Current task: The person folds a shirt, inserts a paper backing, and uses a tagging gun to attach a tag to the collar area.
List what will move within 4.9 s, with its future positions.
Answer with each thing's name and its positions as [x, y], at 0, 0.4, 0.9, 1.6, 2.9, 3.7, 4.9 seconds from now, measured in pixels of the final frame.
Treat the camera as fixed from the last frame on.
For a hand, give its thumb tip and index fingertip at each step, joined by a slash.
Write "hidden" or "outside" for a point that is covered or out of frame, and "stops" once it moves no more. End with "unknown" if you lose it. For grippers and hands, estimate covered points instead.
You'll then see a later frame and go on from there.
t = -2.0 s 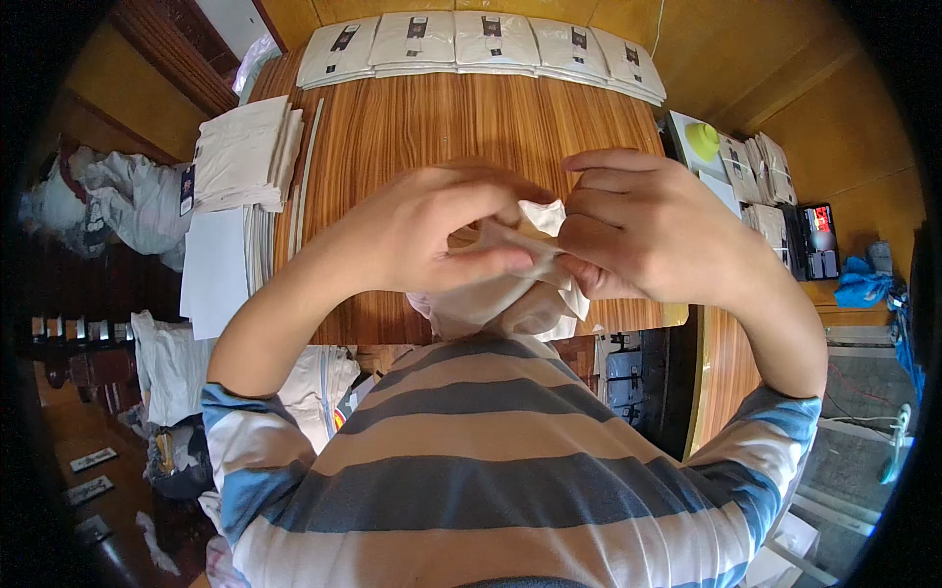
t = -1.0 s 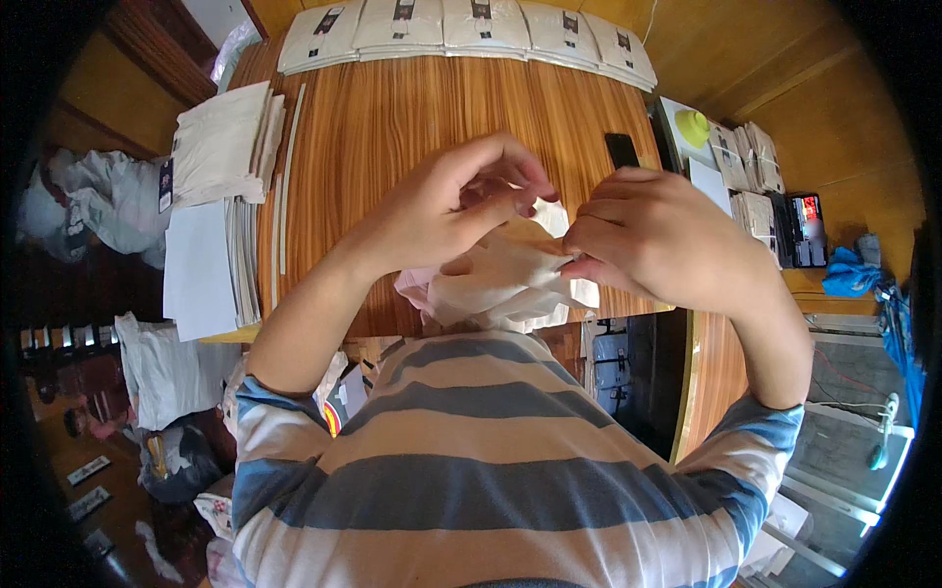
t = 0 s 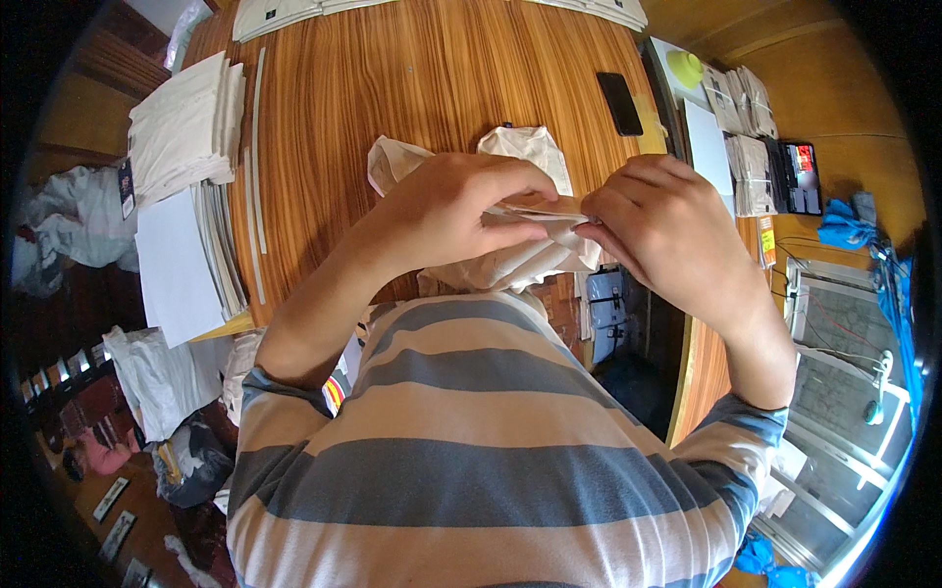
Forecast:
cream shirt: [508, 247] [518, 219] [516, 217] [520, 213] [467, 221] [520, 219] [641, 266]
left hand: [532, 235]/[547, 194] [516, 168]/[517, 140] [509, 134]/[501, 87] [508, 116]/[515, 77] [370, 222]/[370, 206] [318, 247]/[322, 261] [470, 248]/[479, 220]
right hand: [591, 233]/[609, 215] [626, 183]/[644, 165] [630, 151]/[648, 132] [634, 140]/[649, 119] [540, 176]/[539, 159] [676, 153]/[668, 153] [835, 263]/[856, 199]

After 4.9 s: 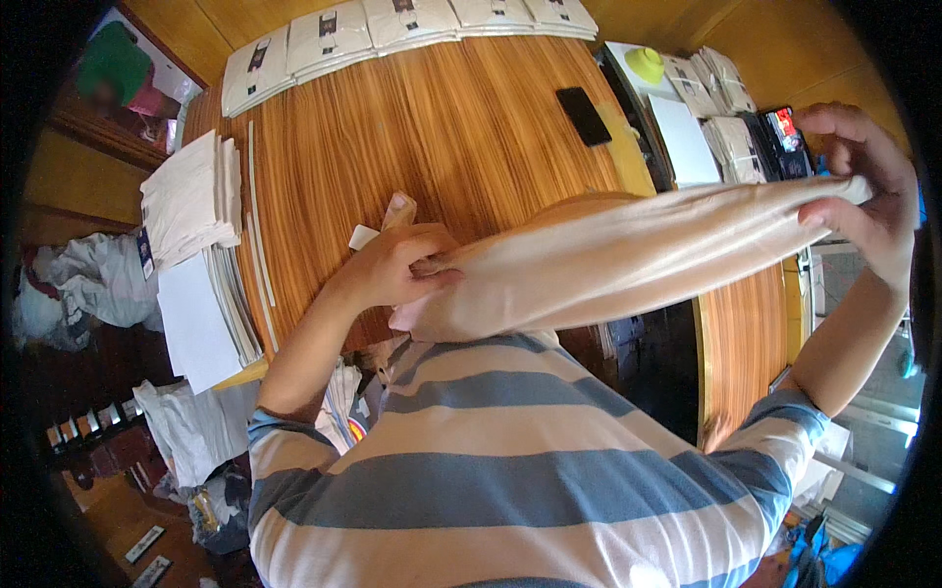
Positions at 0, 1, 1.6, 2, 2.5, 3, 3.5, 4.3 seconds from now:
cream shirt: [589, 265] [339, 167] outside [367, 151] [398, 204] [387, 217] [383, 212] [399, 208]
left hand: [445, 280]/[449, 253] [176, 301]/[183, 269] unknown
right hand: [801, 204]/[803, 124] [774, 68]/[764, 67] unknown

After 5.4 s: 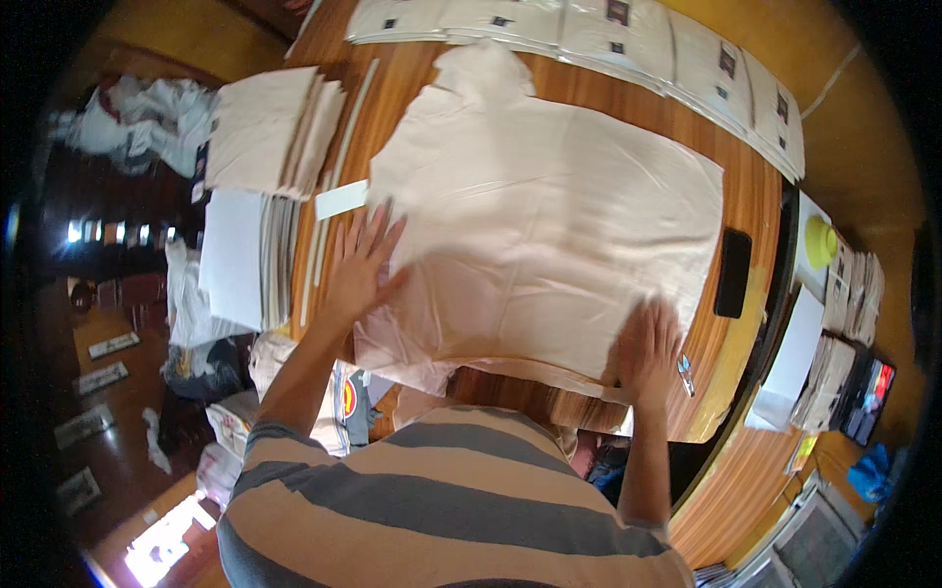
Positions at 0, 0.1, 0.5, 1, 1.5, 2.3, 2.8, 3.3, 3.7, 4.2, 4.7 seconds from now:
cream shirt: [537, 243] [527, 244] [481, 274] [445, 274] stops
cardboard backing sheet: hidden hidden hidden hidden [225, 272] [230, 271] [359, 296] [598, 375] [614, 369] [443, 257] [443, 255]
left hand: [405, 264]/[401, 216] [386, 300]/[375, 250] [383, 332]/[365, 282] [386, 303]/[374, 260] [391, 360]/[374, 325] [264, 347]/[265, 329] [330, 330]/[335, 310] [394, 283]/[381, 237] [393, 240]/[381, 197] [371, 298]/[356, 262] [377, 307]/[361, 265]
right hand: [629, 339]/[652, 306] [622, 398]/[648, 370] [614, 392]/[647, 371] [627, 395]/[654, 375] [271, 324]/[249, 297] [257, 307]/[255, 296] [411, 353]/[428, 326] [632, 399]/[644, 384] [652, 395]/[662, 380] [502, 265]/[510, 250] [497, 257]/[511, 247]

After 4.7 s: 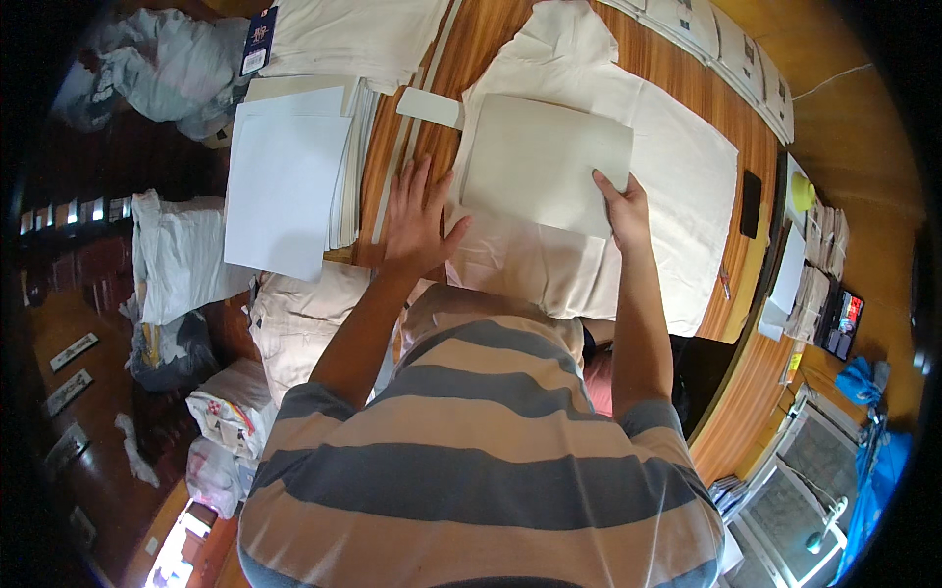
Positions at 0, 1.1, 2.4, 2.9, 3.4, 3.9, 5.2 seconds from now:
cream shirt: [648, 191] [648, 191] [687, 236] [683, 192] [680, 160] [691, 155] [703, 203]
left hand: [469, 216]/[456, 168] [472, 171]/[477, 127] [413, 219]/[412, 213] [561, 139]/[570, 118] [569, 147]/[581, 123] [567, 148]/[572, 126] [556, 163]/[564, 139]
right hand: [593, 170]/[595, 164] [688, 224]/[706, 209] [719, 301]/[708, 294] [627, 203]/[629, 193] [624, 207]/[631, 184] [724, 217]/[727, 222] [715, 220]/[721, 217]

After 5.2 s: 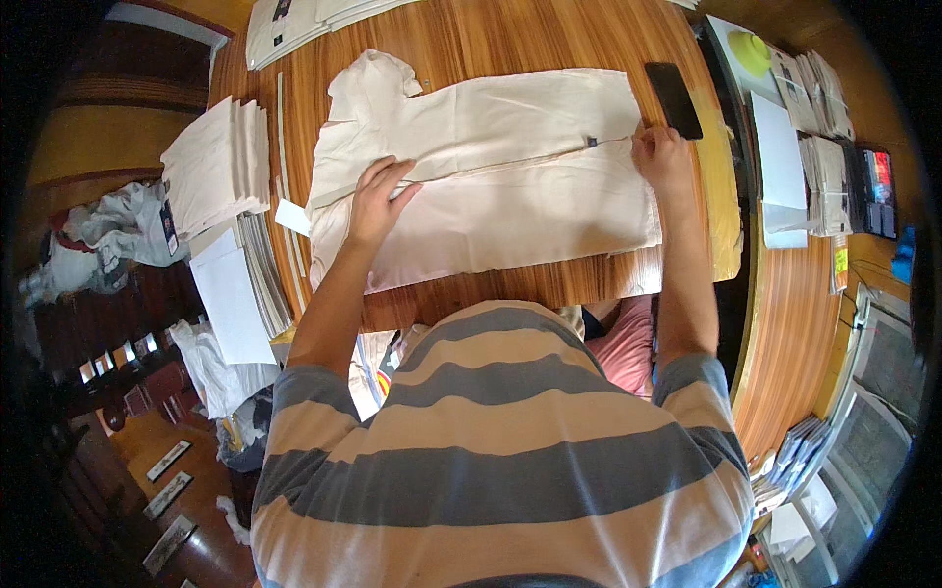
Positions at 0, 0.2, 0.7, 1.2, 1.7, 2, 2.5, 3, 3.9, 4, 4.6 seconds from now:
cream shirt: [478, 169] [481, 172] [484, 173] [493, 171] [494, 175] [493, 175] [493, 178] stops
small thread snips: [674, 207] [674, 207] [675, 202] [676, 198] [670, 182] [672, 163] [530, 158] [520, 164] stops
left hand: [416, 189]/[410, 164] [421, 207]/[423, 180] [449, 219]/[449, 194] [475, 174]/[470, 169] [476, 171]/[474, 166] [474, 168]/[469, 165] [479, 173]/[475, 170] [462, 170]/[461, 165] [460, 171]/[457, 167] [459, 171]/[455, 167] [480, 177]/[477, 175]
right hand: [636, 141]/[642, 134] [589, 176]/[606, 148] [645, 202]/[661, 179] [677, 211]/[688, 205] [668, 188]/[679, 179] [664, 173]/[672, 161] [535, 173]/[539, 155] [524, 178]/[531, 159] stops

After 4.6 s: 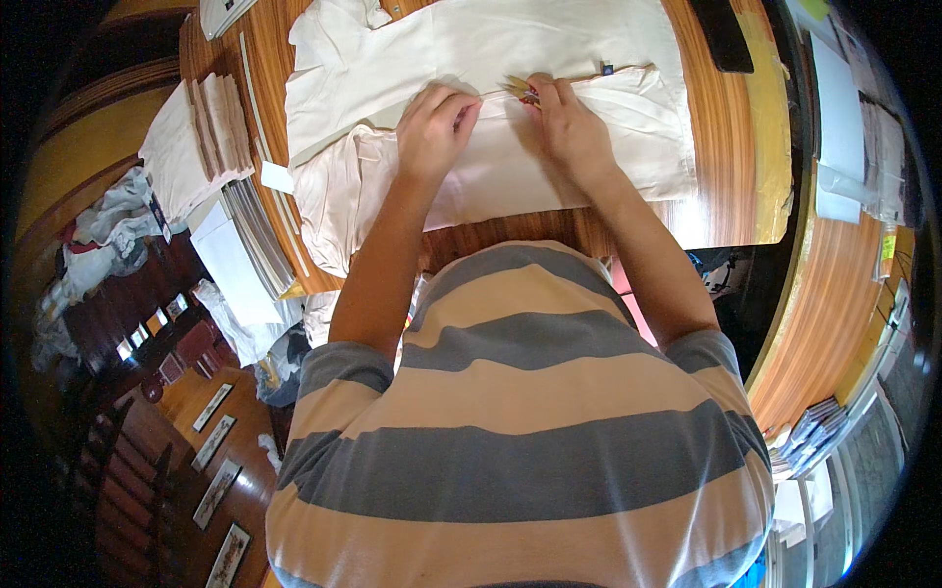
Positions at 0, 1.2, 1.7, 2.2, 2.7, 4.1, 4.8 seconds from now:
cream shirt: [496, 115] [495, 115] [495, 117] [493, 117] [483, 129] [433, 139] [349, 165]
small thread snips: [523, 91] [521, 91] [520, 91] [516, 88] [486, 108] [729, 161] [729, 161]
left hand: [477, 106]/[472, 104] [474, 104]/[469, 100] [458, 99]/[452, 94] [454, 98]/[448, 92] [459, 99]/[453, 96] [292, 274]/[294, 261] [305, 268]/[284, 255]
right hand: [527, 109]/[537, 83] [524, 107]/[537, 85] [524, 108]/[536, 86] [526, 109]/[535, 85] [498, 126]/[502, 100] [355, 283]/[346, 273] [312, 207]/[309, 196]

